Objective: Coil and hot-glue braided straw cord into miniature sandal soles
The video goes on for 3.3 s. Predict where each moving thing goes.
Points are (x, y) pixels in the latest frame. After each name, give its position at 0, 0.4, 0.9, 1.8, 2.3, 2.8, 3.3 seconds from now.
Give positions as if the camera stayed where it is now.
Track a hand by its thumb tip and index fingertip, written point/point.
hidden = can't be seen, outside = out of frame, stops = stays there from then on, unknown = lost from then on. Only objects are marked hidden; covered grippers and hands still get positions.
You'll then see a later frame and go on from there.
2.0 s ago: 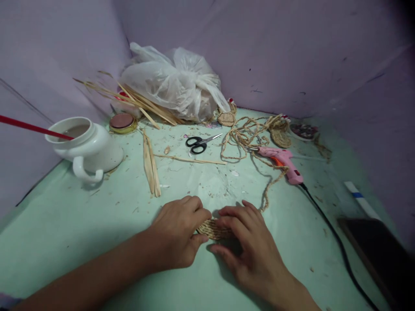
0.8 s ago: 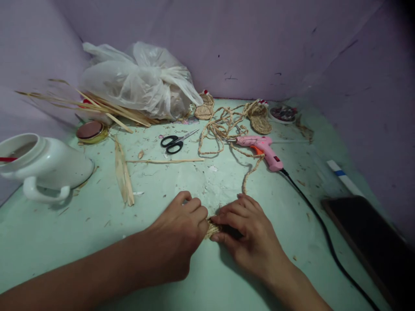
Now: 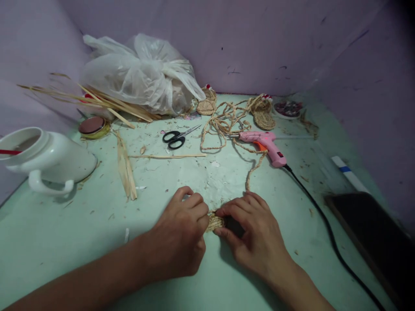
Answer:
coiled straw sandal sole: (214, 222) (202, 229) (207, 216) (194, 231) (200, 226) (190, 223) (181, 214)
pink hot glue gun: (265, 143) (265, 143) (265, 143) (265, 143) (265, 143) (265, 143) (271, 136)
left hand: (200, 235)/(203, 236) (201, 233)/(203, 231) (201, 236)/(201, 237) (192, 236)/(198, 229) (176, 230)/(185, 220) (178, 224)/(175, 219) (170, 218)/(168, 207)
right hand: (218, 227)/(217, 219) (212, 238)/(205, 236) (209, 233)/(199, 236) (206, 243)/(199, 236) (282, 177)/(281, 169) (279, 135)/(281, 136) (265, 141)/(265, 142)

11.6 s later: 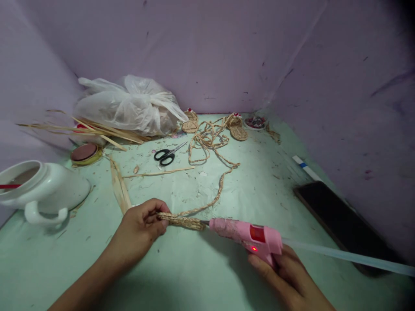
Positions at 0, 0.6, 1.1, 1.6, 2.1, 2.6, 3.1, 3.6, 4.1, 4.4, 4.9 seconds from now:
coiled straw sandal sole: (182, 222) (181, 221) (179, 219) (173, 234) (178, 233) (189, 236) (190, 235) (191, 235) (189, 235) stops
pink hot glue gun: (250, 237) (251, 237) (271, 207) (243, 156) stops
braided straw cord: (221, 183) (221, 183) (221, 183) (221, 183) (219, 180) (225, 181) (233, 184) (234, 184) (230, 185) stops
left hand: (171, 224)/(168, 219) (171, 223)/(167, 218) (169, 220)/(165, 220) (152, 234)/(158, 234) (159, 246)/(165, 235) (164, 242)/(174, 237) (173, 237)/(178, 231) (173, 236)/(179, 231) (171, 241)/(180, 236) (171, 240)/(182, 235) (172, 239)/(180, 240)
right hand: (250, 257)/(244, 247) (252, 257)/(243, 246) (267, 220)/(269, 233) (238, 159)/(246, 163) (199, 206)/(187, 209) (207, 209)/(198, 215) (216, 221)/(201, 225) (219, 224)/(197, 225) (187, 249)/(187, 220) (187, 247)/(185, 228) (192, 238)/(186, 232)

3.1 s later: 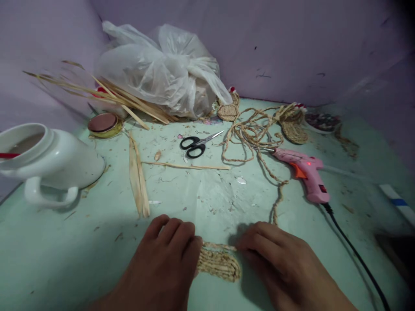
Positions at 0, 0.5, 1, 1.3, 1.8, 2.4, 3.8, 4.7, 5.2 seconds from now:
coiled straw sandal sole: (217, 263) (219, 263) (218, 265) (215, 264) (214, 264) (226, 270) (235, 267) (227, 281) (229, 292)
braided straw cord: (278, 200) (279, 201) (274, 201) (273, 201) (271, 202) (275, 199) (290, 194) (288, 198) (280, 203)
left hand: (194, 257)/(202, 250) (195, 257)/(203, 252) (191, 261)/(203, 258) (193, 262)/(208, 260) (193, 260)/(203, 264) (191, 267)/(206, 268) (193, 267)/(204, 280) (188, 276)/(199, 282) (183, 285)/(199, 287)
right hand: (258, 256)/(236, 254) (260, 259)/(229, 252) (217, 291)/(219, 245) (212, 277)/(214, 252) (221, 269)/(213, 258) (271, 257)/(260, 256) (283, 248)/(265, 249) (275, 256)/(277, 282) (273, 295)/outside

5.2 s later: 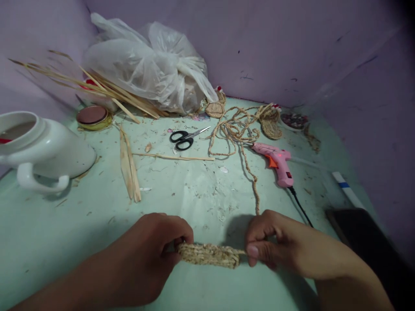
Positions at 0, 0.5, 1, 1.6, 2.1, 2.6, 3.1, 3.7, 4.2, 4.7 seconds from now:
coiled straw sandal sole: (209, 255) (205, 251) (210, 252) (215, 249) (216, 249) (218, 250) (221, 251) stops
braided straw cord: (255, 188) (267, 184) (263, 191) (266, 194) (267, 194) (267, 195) (266, 194) (265, 196) (264, 197) (269, 199)
left hand: (171, 252)/(184, 254) (168, 248)/(181, 257) (184, 252)/(205, 233) (197, 249)/(206, 238) (199, 255)/(207, 248) (201, 255)/(203, 261) (211, 254)/(213, 261) (209, 251)/(210, 259) (205, 249)/(208, 255) (206, 249)/(210, 255)
right hand: (241, 251)/(253, 268) (237, 233)/(232, 240) (240, 240)/(223, 237) (242, 243)/(223, 236) (235, 237)/(222, 234) (239, 243)/(222, 238) (238, 243)/(223, 237) (242, 249)/(233, 249) (243, 250)/(232, 251) (245, 257)/(239, 253)

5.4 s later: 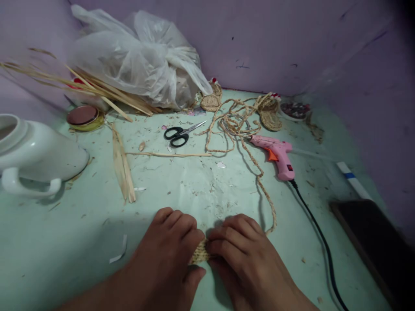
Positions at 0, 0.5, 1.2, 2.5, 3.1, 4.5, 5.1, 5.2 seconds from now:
coiled straw sandal sole: (202, 251) (204, 253) hidden hidden (216, 251) (203, 257) (201, 255) (199, 255)
left hand: (195, 258)/(204, 250) (195, 253)/(198, 259) (195, 256)/(199, 259) (197, 256)/(205, 260) (200, 261)/(203, 257) (193, 257)/(196, 228) (176, 246)/(176, 258) (174, 244)/(175, 258)
right hand: (211, 251)/(202, 254) (216, 253)/(213, 260) (211, 250)/(200, 256) (216, 253)/(200, 253) (270, 242)/(273, 254) (231, 252)/(223, 253) (227, 252)/(218, 258) (227, 252)/(218, 259)

